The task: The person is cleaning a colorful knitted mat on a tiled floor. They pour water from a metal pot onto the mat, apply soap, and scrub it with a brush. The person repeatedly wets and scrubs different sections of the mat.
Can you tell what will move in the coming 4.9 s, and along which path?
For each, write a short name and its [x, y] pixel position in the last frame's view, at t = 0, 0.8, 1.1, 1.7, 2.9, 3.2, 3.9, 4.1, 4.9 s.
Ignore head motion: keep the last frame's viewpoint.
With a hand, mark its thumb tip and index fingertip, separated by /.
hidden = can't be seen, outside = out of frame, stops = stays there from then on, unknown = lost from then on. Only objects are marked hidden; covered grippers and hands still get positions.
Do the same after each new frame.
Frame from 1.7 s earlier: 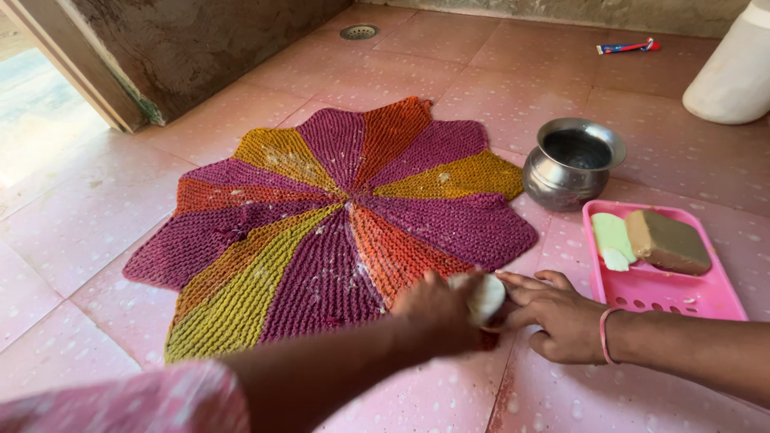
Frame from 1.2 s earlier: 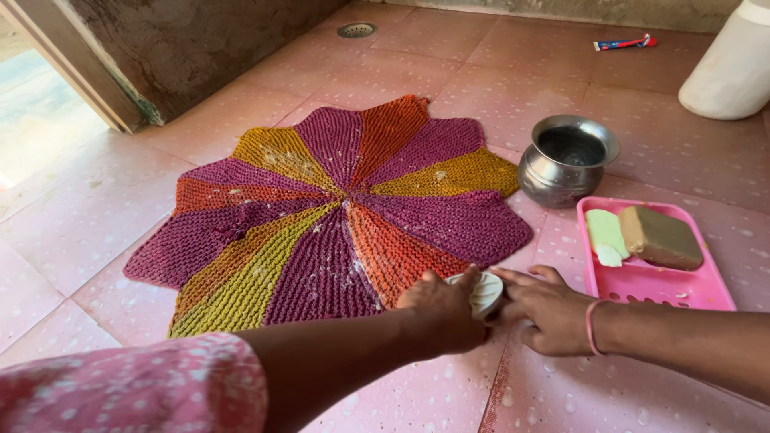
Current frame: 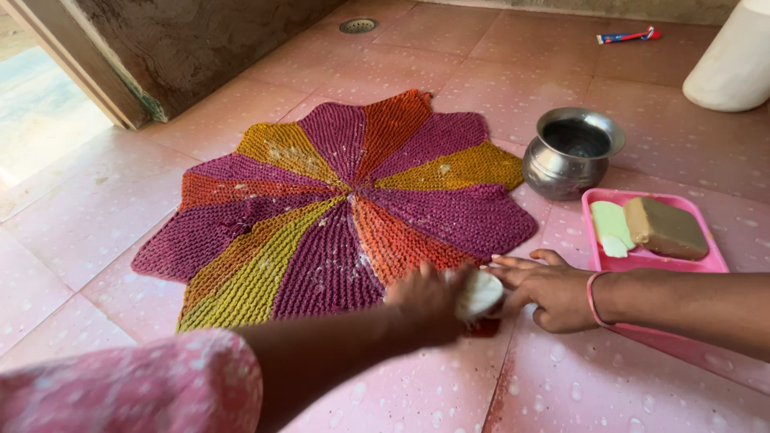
white oval scrub brush: [475, 292] [375, 226] [461, 312] [469, 317] [458, 315] [391, 264] [354, 246] [426, 291] [474, 296]
left hand: [455, 330]/[468, 262] [375, 234]/[357, 202] [446, 342]/[444, 279] [457, 349]/[447, 283] [447, 338]/[433, 281] [386, 274]/[376, 229] [361, 263]/[344, 222] [424, 317]/[401, 265] [488, 333]/[450, 268]
right hand: [553, 311]/[502, 318] [554, 309]/[486, 317] [544, 309]/[495, 320] [529, 314]/[499, 320] [528, 315]/[495, 319] [531, 313]/[492, 320] [534, 308]/[495, 321] [530, 308]/[494, 320] [544, 316]/[502, 327]

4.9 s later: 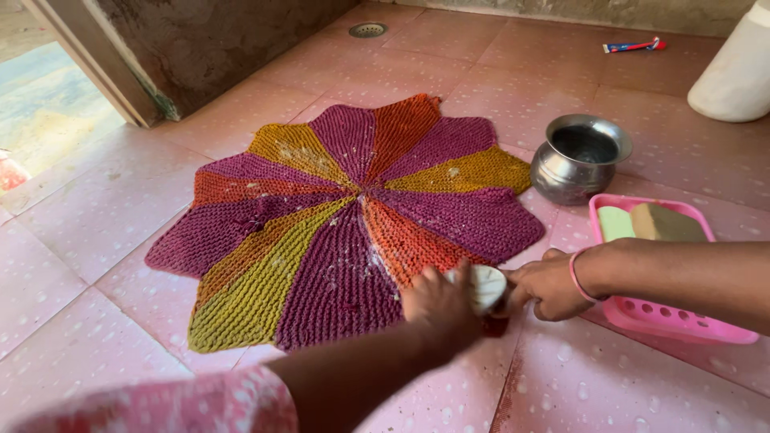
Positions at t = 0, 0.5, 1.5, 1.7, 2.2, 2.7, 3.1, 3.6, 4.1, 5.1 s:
white oval scrub brush: [479, 289] [488, 277] [423, 234] [430, 251] [435, 258] [436, 253] [437, 255] [425, 248] [485, 266] [471, 243]
left hand: [493, 324]/[456, 261] [495, 318]/[464, 250] [441, 239]/[412, 222] [439, 245]/[437, 260] [418, 282]/[468, 266] [466, 289]/[420, 226] [440, 294]/[427, 229] [433, 260]/[421, 225] [475, 287]/[504, 253] [482, 255]/[474, 241]
right hand: [547, 309]/[505, 320] [556, 313]/[500, 316] [563, 318]/[496, 314] [560, 325]/[495, 317] [551, 325]/[494, 309] [524, 313]/[478, 293] [528, 321]/[477, 305] [532, 328]/[479, 302] [546, 335]/[492, 315] [559, 335]/[488, 326]

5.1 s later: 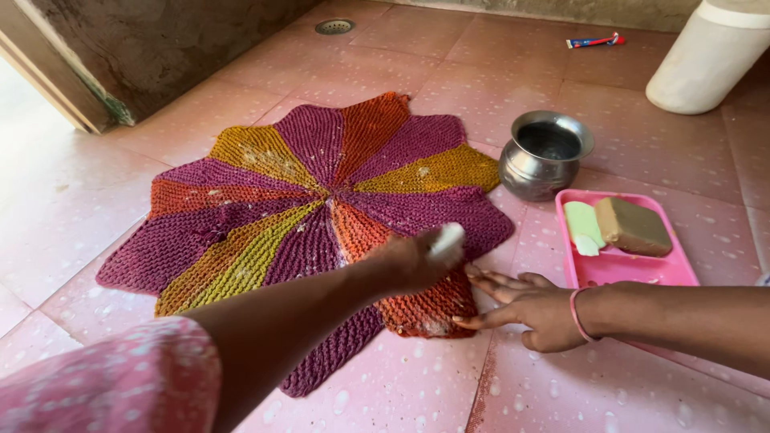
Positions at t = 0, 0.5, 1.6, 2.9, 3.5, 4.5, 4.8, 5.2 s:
white oval scrub brush: [443, 245] [440, 246] [439, 258] [458, 294] [457, 314] [459, 319] [426, 273] [460, 320]
left hand: [454, 258]/[447, 243] [446, 255]/[442, 235] [447, 271]/[451, 247] [443, 319]/[462, 275] [435, 346]/[466, 295] [449, 361]/[463, 298] [418, 296]/[425, 252] [448, 349]/[463, 292]
right hand: [533, 335]/[463, 329] [529, 337]/[466, 328] [535, 337]/[467, 333] [498, 263]/[459, 249] [476, 267]/[456, 253] [476, 266]/[460, 259] [488, 271]/[462, 263] [480, 277]/[459, 258]

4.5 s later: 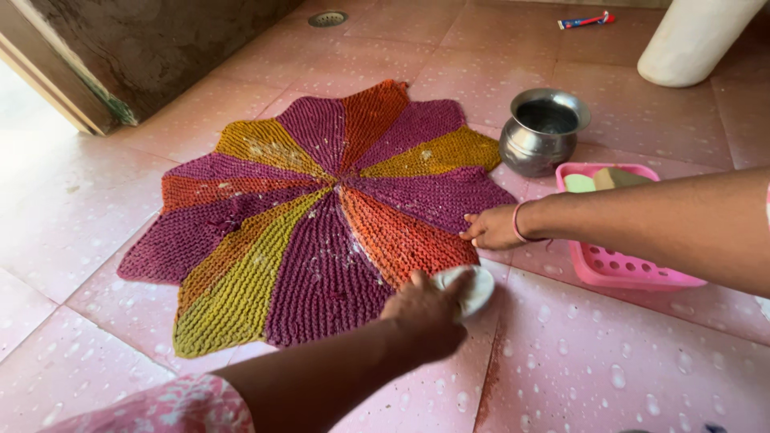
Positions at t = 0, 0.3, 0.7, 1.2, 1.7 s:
white oval scrub brush: [464, 290] [431, 248] [466, 291] [466, 311] [404, 292]
left hand: [457, 328]/[468, 270] [424, 270]/[428, 229] [456, 318]/[467, 265] [461, 347]/[462, 280] [418, 332]/[398, 265]
right hand: [477, 245]/[461, 239] [489, 248]/[463, 242] [481, 255]/[460, 238] [472, 256]/[463, 236] [455, 304]/[463, 228]

